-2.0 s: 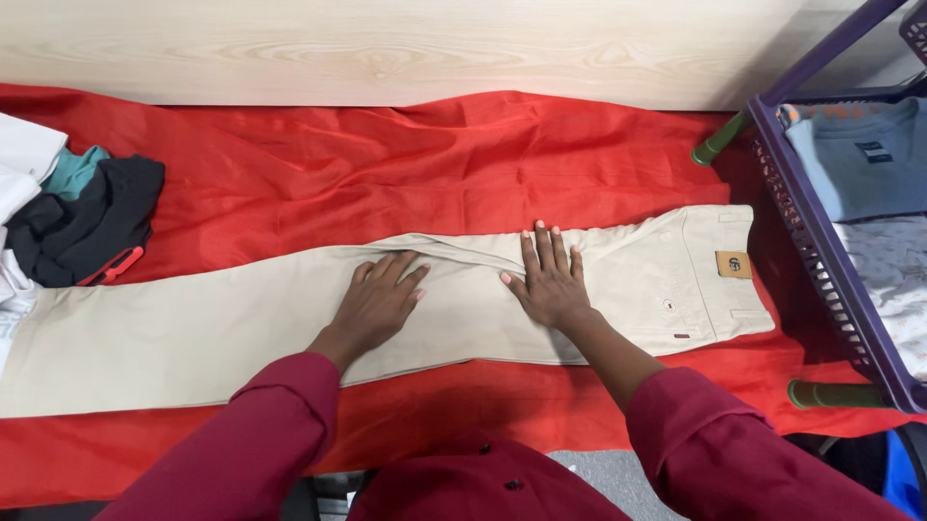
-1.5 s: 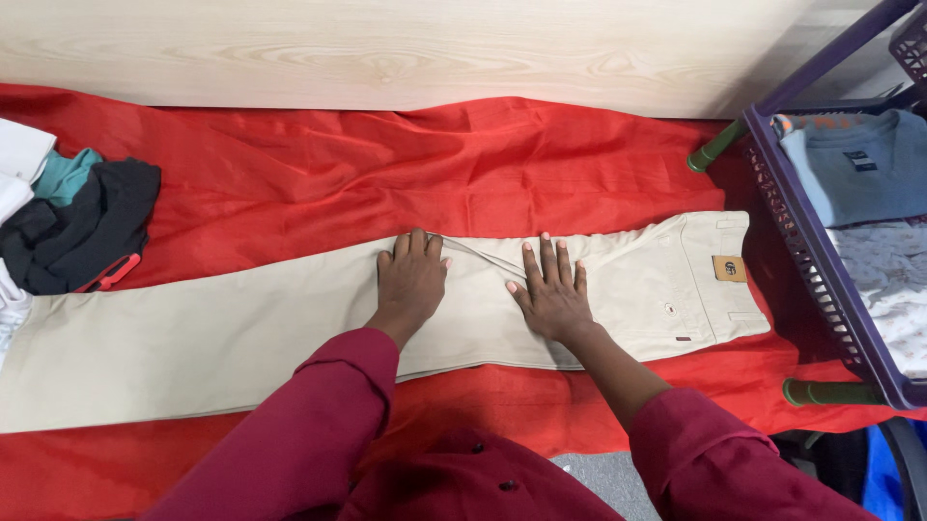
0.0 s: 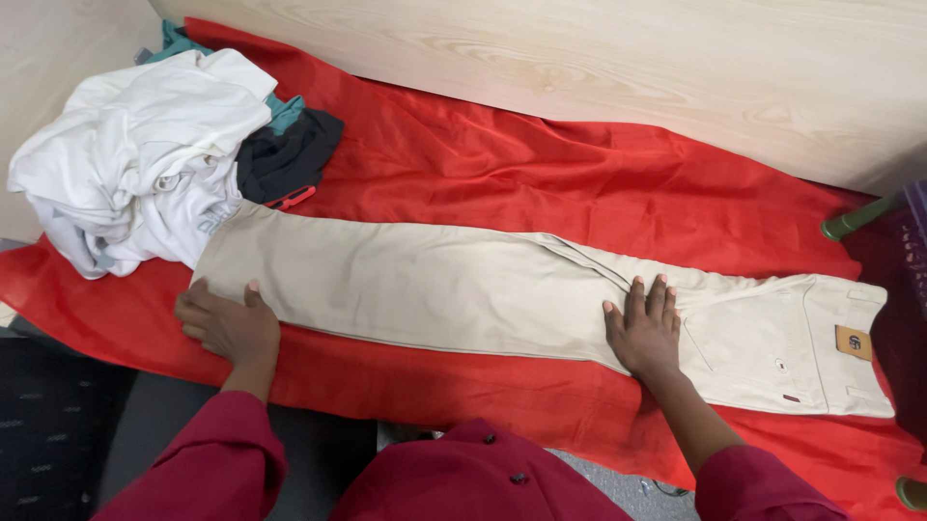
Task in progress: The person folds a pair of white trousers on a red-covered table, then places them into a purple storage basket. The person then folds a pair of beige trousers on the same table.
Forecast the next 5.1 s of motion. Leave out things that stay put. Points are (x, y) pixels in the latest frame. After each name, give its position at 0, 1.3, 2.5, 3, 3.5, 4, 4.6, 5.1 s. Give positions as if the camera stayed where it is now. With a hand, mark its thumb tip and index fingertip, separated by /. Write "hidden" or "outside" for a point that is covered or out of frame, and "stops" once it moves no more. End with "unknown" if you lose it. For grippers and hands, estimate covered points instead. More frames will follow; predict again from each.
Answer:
beige trousers: (529, 301) (580, 305) (583, 308) (586, 306) (586, 305) (586, 306) (655, 321) (654, 322)
left hand: (254, 291)/(201, 284) (386, 325)/(387, 284) (350, 273)/(311, 258) (339, 297)/(322, 308) (379, 303)/(357, 297) (405, 304)/(370, 284) (441, 347)/(473, 309) (459, 354)/(466, 304)

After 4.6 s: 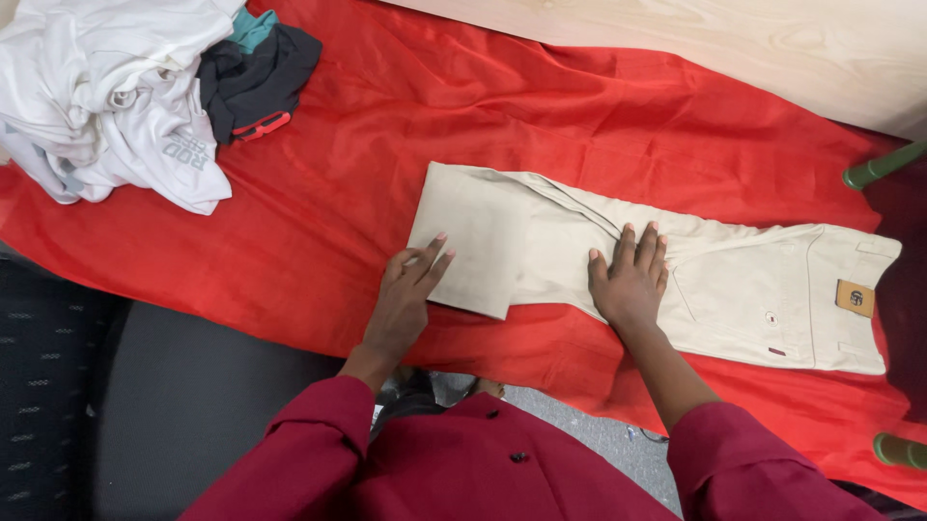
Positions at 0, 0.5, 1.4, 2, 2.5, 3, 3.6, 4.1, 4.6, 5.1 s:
beige trousers: (637, 268) (637, 269) (644, 273) (640, 269) (634, 261) (639, 261) (644, 265) (646, 273) (679, 277) (706, 272)
left hand: (414, 289)/(446, 251) (434, 297)/(441, 247) (467, 217)/(480, 198) (485, 184)/(476, 181) (539, 228)/(514, 191) (546, 261)/(527, 207) (535, 259)/(520, 212) (456, 241)/(409, 205) (517, 206)/(498, 185) (659, 242)/(636, 225)
right hand: (592, 253)/(631, 224) (589, 253)/(627, 222) (591, 255)/(629, 224) (590, 256)/(627, 226) (590, 254)/(625, 224) (593, 251)/(630, 223) (595, 250)/(630, 224) (595, 254)/(631, 228) (595, 255)/(630, 230) (577, 286)/(634, 223)

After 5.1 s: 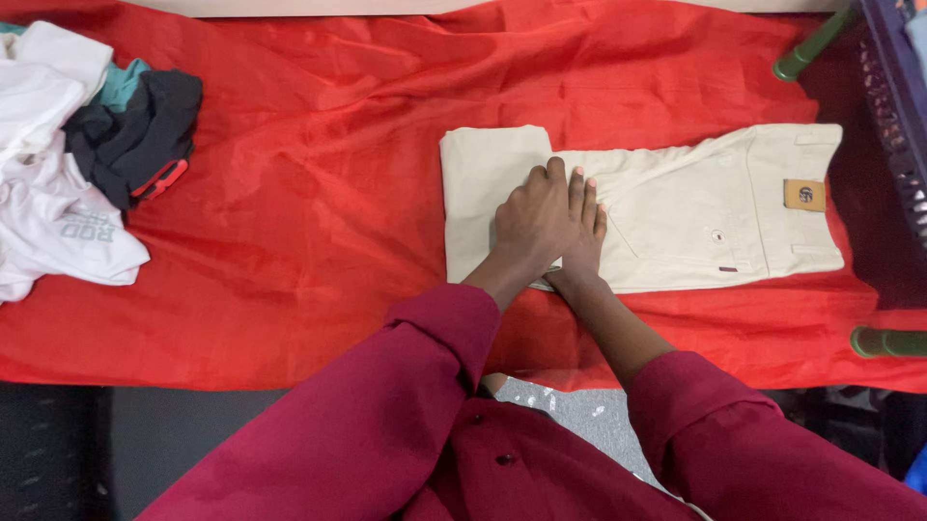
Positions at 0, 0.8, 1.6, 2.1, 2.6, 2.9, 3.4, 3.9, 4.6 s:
beige trousers: (637, 214) (639, 208) (624, 212) (626, 211) (645, 211) (701, 210) (709, 214) (706, 212) (657, 201)
left hand: (577, 196)/(552, 182) (499, 188)/(498, 159) (528, 236)/(519, 188) (488, 211)/(447, 174) (530, 194)/(506, 179) (672, 232)/(654, 186) (669, 216)/(666, 169) (614, 185)/(584, 167) (585, 172)/(546, 157)
right hand: (517, 255)/(560, 177) (550, 188)/(557, 191) (520, 188)/(532, 152) (521, 196)/(538, 156) (533, 156)/(532, 149) (635, 147)/(635, 148) (694, 178)/(693, 183) (705, 177)/(693, 196) (667, 184)/(678, 182)

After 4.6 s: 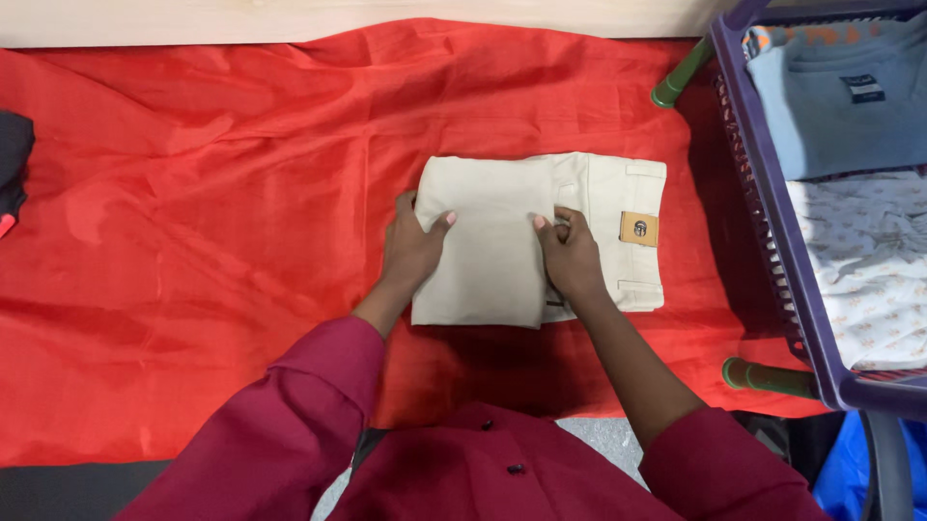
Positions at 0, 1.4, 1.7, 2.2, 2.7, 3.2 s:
beige trousers: (533, 239) (537, 230) (534, 232) (490, 221) (483, 225) (480, 224)
left hand: (455, 212)/(420, 196) (501, 260)/(496, 207) (510, 258)/(497, 206) (503, 270)/(493, 203) (424, 212)/(429, 185) (472, 206)/(475, 170)
right hand: (541, 221)/(558, 216) (594, 246)/(630, 216) (627, 253)/(639, 258) (492, 256)/(507, 208) (449, 260)/(486, 211) (569, 203)/(575, 189)

